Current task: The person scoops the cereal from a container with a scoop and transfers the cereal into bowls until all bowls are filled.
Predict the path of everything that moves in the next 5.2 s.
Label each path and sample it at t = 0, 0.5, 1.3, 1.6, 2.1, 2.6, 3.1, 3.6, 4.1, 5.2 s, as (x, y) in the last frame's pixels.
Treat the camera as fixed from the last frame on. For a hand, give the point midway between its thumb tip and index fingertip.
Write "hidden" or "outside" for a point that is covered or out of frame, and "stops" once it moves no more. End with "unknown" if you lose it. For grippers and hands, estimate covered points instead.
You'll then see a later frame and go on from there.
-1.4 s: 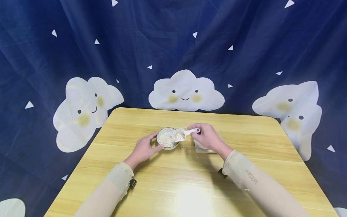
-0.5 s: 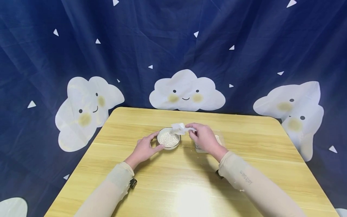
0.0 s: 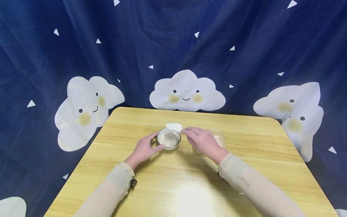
white plastic scoop: (176, 127) (197, 120) (228, 135) (222, 136) (220, 137) (221, 140) (219, 141) (215, 141) (215, 140) (227, 126)
left hand: (160, 139) (159, 136) (197, 144) (198, 143) (198, 142) (198, 142) (197, 142) (197, 142) (197, 142) (160, 135)
right hand: (184, 133) (209, 123) (234, 133) (227, 133) (224, 135) (224, 136) (227, 140) (223, 141) (224, 141) (238, 133)

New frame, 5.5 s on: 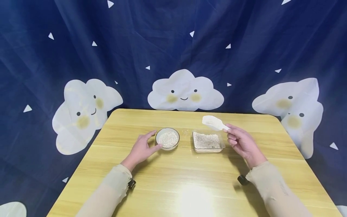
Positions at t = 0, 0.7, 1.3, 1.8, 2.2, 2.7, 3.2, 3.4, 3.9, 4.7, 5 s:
white plastic scoop: (215, 123) (191, 125) (180, 133) (180, 135) (177, 136) (170, 135) (171, 130) (173, 128) (172, 128) (179, 129) (191, 126)
right hand: (227, 129) (202, 126) (188, 131) (188, 133) (184, 134) (176, 134) (177, 130) (179, 129) (178, 134) (188, 129) (203, 128)

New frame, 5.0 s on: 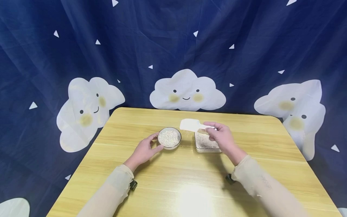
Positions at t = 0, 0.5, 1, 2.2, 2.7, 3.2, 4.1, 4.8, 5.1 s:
white plastic scoop: (194, 125) (226, 128) (224, 135) (218, 136) (217, 137) (214, 137) (211, 140) (214, 138) (219, 135)
left hand: (160, 140) (167, 138) (194, 145) (196, 139) stops
right hand: (205, 128) (236, 129) (233, 134) (226, 136) (224, 136) (222, 137) (219, 141) (223, 139) (230, 137)

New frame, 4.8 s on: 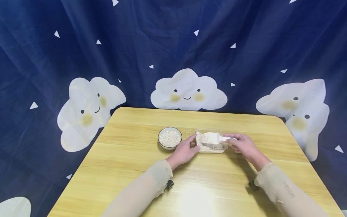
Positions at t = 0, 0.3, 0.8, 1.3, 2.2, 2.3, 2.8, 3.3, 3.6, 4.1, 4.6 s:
white plastic scoop: (215, 139) (220, 135) (223, 128) (222, 129) (202, 126) (199, 127) (189, 129) (183, 132) (179, 133) (182, 133) (185, 130)
left hand: (197, 140) (197, 141) (197, 141) (166, 131) (161, 138) stops
right hand: (224, 139) (231, 137) (235, 134) (234, 133) (214, 128) (211, 128) (200, 130) (192, 131) (187, 132) (190, 132) (192, 129)

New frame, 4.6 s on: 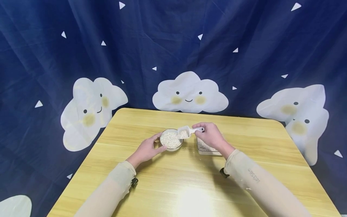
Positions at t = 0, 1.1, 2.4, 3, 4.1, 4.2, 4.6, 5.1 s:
white plastic scoop: (187, 132) (178, 129) (184, 131) (225, 134) (219, 143) (219, 144) (215, 144) (214, 143)
left hand: (163, 140) (163, 140) (163, 140) (160, 139) (200, 145) stops
right hand: (194, 131) (183, 128) (193, 134) (235, 135) (226, 141) (226, 142) (223, 145) (223, 144)

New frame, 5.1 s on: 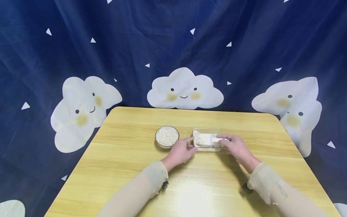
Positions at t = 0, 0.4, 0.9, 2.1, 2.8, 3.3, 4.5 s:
white plastic scoop: (209, 140) (214, 136) (221, 128) (189, 129) (184, 129) (184, 128) (182, 134)
left hand: (195, 143) (195, 143) (195, 146) (157, 137) stops
right hand: (218, 140) (223, 139) (232, 134) (200, 129) (191, 129) (192, 127) (189, 133)

